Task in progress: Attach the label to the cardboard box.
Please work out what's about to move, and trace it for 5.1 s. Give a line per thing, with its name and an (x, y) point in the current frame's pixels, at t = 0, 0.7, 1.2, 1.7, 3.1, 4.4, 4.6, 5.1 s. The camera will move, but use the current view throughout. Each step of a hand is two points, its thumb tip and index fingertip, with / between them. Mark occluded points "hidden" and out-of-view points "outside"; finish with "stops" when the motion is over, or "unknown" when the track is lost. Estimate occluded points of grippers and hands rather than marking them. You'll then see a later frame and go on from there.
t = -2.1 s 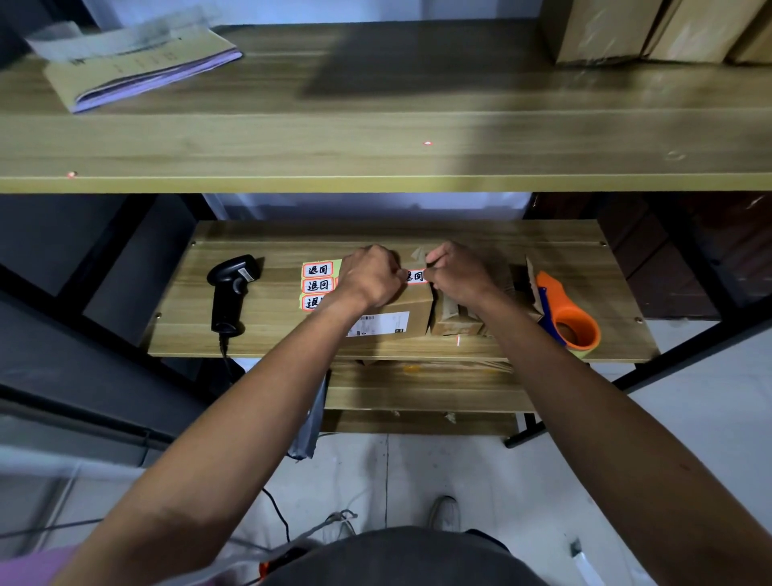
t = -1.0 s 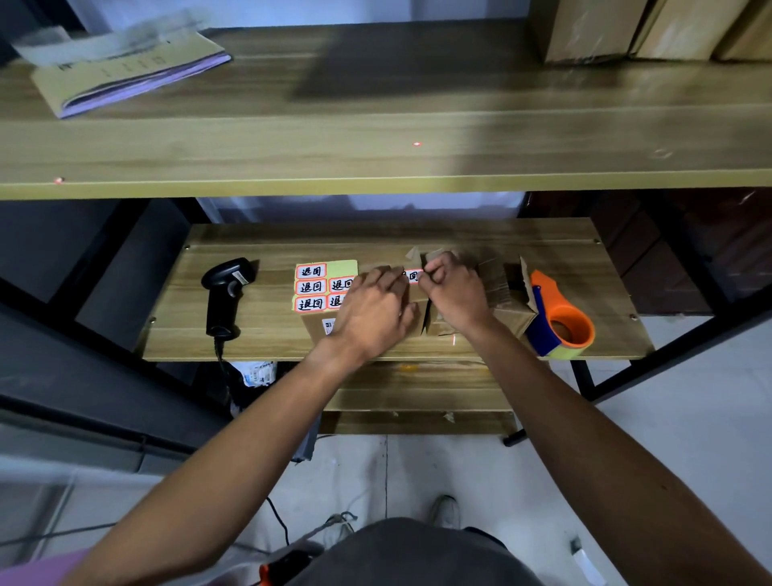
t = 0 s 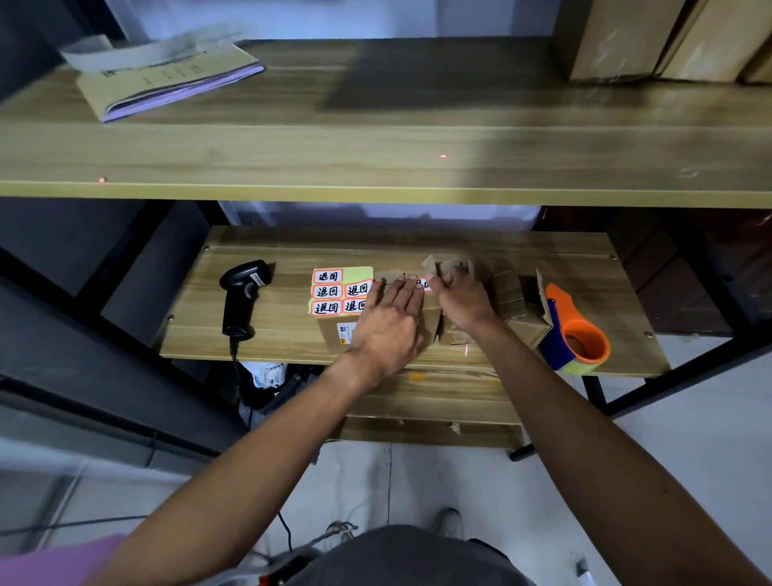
left hand: (422, 327)/(418, 280) (422, 345)/(406, 298) (425, 346)/(407, 294) (423, 346)/(404, 295) (419, 347)/(404, 301) (411, 305)/(415, 297) (357, 280)/(365, 271) (327, 302)/(315, 315)
right hand: (429, 275)/(439, 291) (414, 278)/(442, 279) (414, 274)/(443, 276) (426, 273)/(433, 289) (413, 276)/(428, 290) (427, 276)/(446, 283) (430, 279)/(449, 284) (427, 282)/(452, 282)

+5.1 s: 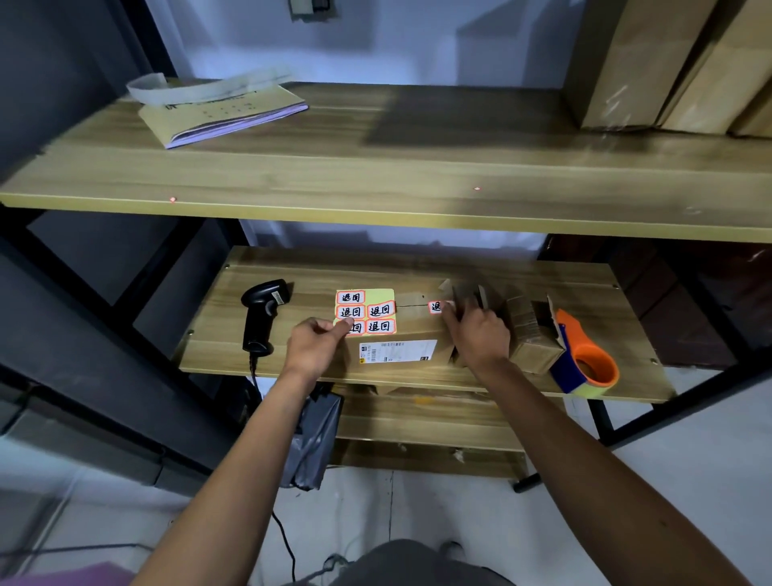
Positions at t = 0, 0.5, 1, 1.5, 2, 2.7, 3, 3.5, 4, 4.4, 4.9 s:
sheet of red-bordered stickers: (365, 312) (354, 314) (335, 313) (331, 316) (309, 335) (311, 353) stops
red-bordered label sticker: (380, 311) (371, 315) (350, 310) (345, 310) (322, 330) (325, 352) hidden hidden hidden hidden hidden
left hand: (351, 319)/(339, 332) (336, 327)/(334, 331) (321, 329)/(319, 329) (319, 335)/(323, 333) (296, 349)/(299, 352) (295, 335)/(296, 343) (358, 315)/(350, 293) stops
right hand: (446, 304)/(469, 304) (438, 303)/(455, 290) (415, 328)/(425, 278) (421, 341)/(436, 273) (425, 340)/(437, 277) (429, 335)/(439, 308) (435, 338)/(441, 312) (428, 347)/(436, 310) (424, 344)/(434, 304) (423, 344)/(434, 304) (426, 351)/(437, 304)

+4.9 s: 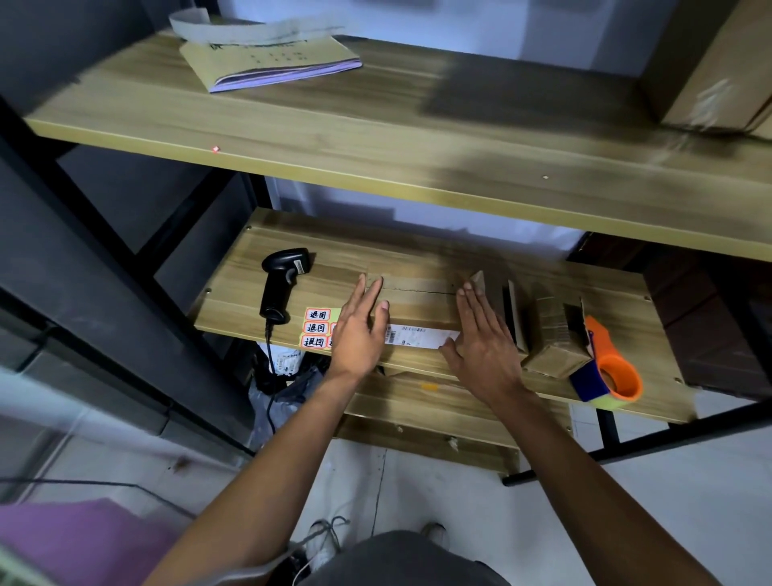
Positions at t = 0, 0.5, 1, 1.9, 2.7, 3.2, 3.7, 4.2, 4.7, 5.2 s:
cardboard box with shipping label: (419, 313) (419, 313) (419, 313) (419, 313) (419, 319) (423, 303) (423, 281) (427, 298) (433, 319) (432, 318)
left hand: (383, 302)/(379, 277) (383, 303)/(380, 278) (383, 301)/(379, 277) (383, 303)/(381, 278) (385, 309)/(373, 272) (377, 307)/(328, 304) (390, 307)/(398, 323) (390, 328)/(387, 322) (398, 332)/(387, 328) (395, 334)/(403, 309)
right hand: (449, 341)/(467, 295) (452, 341)/(469, 297) (458, 327)/(499, 279) (445, 301)/(462, 262) (444, 346)/(446, 269) (441, 341)/(456, 266) (448, 311)/(484, 271) (462, 327)/(459, 328) (465, 344)/(458, 343) (453, 343)/(457, 319)

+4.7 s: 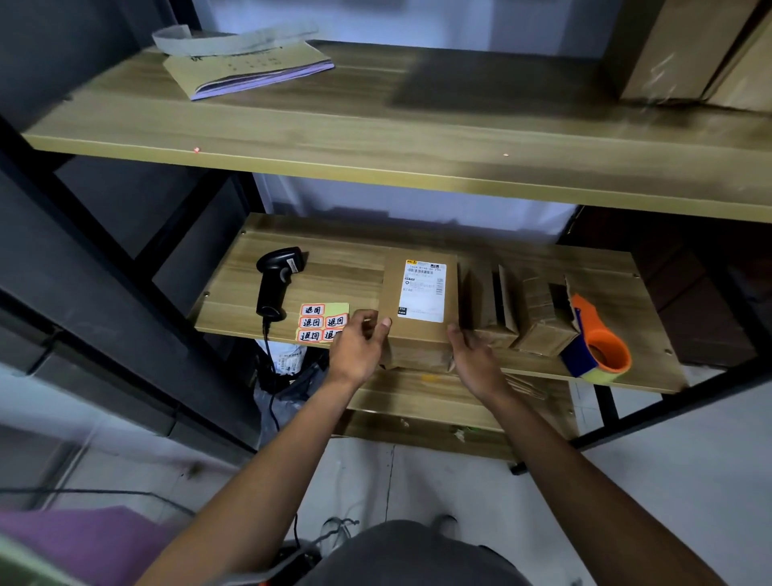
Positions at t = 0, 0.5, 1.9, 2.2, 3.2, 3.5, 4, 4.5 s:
sheet of red-bordered stickers: (322, 323) (322, 323) (322, 323) (322, 323) (325, 325) (333, 306) (354, 268) (372, 270)
red-bordered label sticker: (337, 321) (337, 321) (337, 321) (337, 321) (339, 329) (348, 307) (372, 270) (392, 274)
left hand: (387, 319)/(378, 316) (385, 321)/(391, 297) (382, 316)/(378, 300) (347, 345)/(355, 345) (325, 345)/(321, 346) (333, 327)/(331, 324) (356, 296)/(357, 289) (374, 299)/(375, 288)
right hand: (452, 326)/(448, 327) (441, 326)/(445, 304) (449, 343)/(461, 304) (435, 331)/(440, 293) (427, 339)/(428, 318) (428, 333)/(428, 307) (408, 281)/(404, 281) (410, 276)/(412, 277)

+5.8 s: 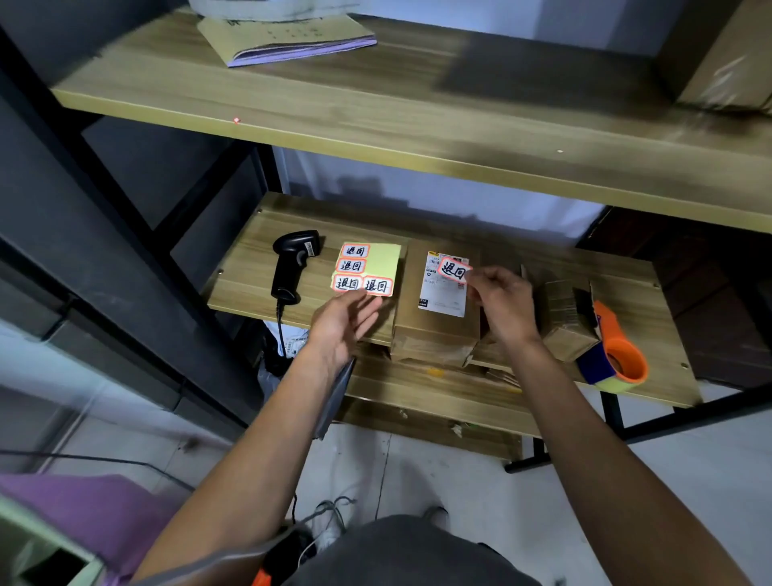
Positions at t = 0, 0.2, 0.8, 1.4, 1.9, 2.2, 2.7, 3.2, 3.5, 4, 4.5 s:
sheet of red-bordered stickers: (367, 269) (355, 289) (362, 308) (377, 307) stops
red-bordered label sticker: (454, 269) (462, 281) (468, 292) (473, 287) (470, 294) (474, 293) (469, 309) (468, 313) stops
left hand: (364, 293)/(366, 290) (355, 309)/(357, 306) (357, 324)/(362, 326) (390, 278)/(394, 281) (454, 294)/(454, 293) (459, 291)/(461, 294) (455, 308)/(457, 310) (460, 305)/(452, 313) (461, 305)/(452, 310) (460, 305)/(450, 308) (459, 306)/(453, 314)
right hand: (468, 276)/(468, 280) (475, 287)/(476, 289) (482, 297)/(480, 301) (486, 288)/(486, 292) (485, 294)/(484, 299) (487, 295)/(486, 300) (483, 310)/(479, 316) (480, 312)/(478, 316) (480, 315)/(479, 319) (478, 314)/(478, 317) (475, 316)/(481, 323)

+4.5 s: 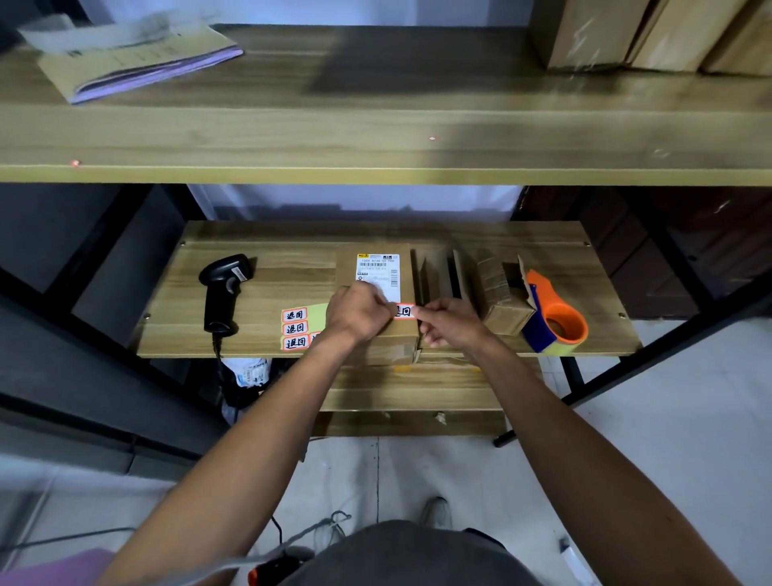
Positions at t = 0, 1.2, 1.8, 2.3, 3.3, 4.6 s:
left hand: (393, 304)/(388, 313) (386, 323)/(369, 281) stops
right hand: (411, 310)/(419, 316) (386, 302)/(416, 313) (407, 301)/(409, 323) (408, 306)/(402, 325) (383, 303)/(399, 317) (405, 302)/(405, 326)

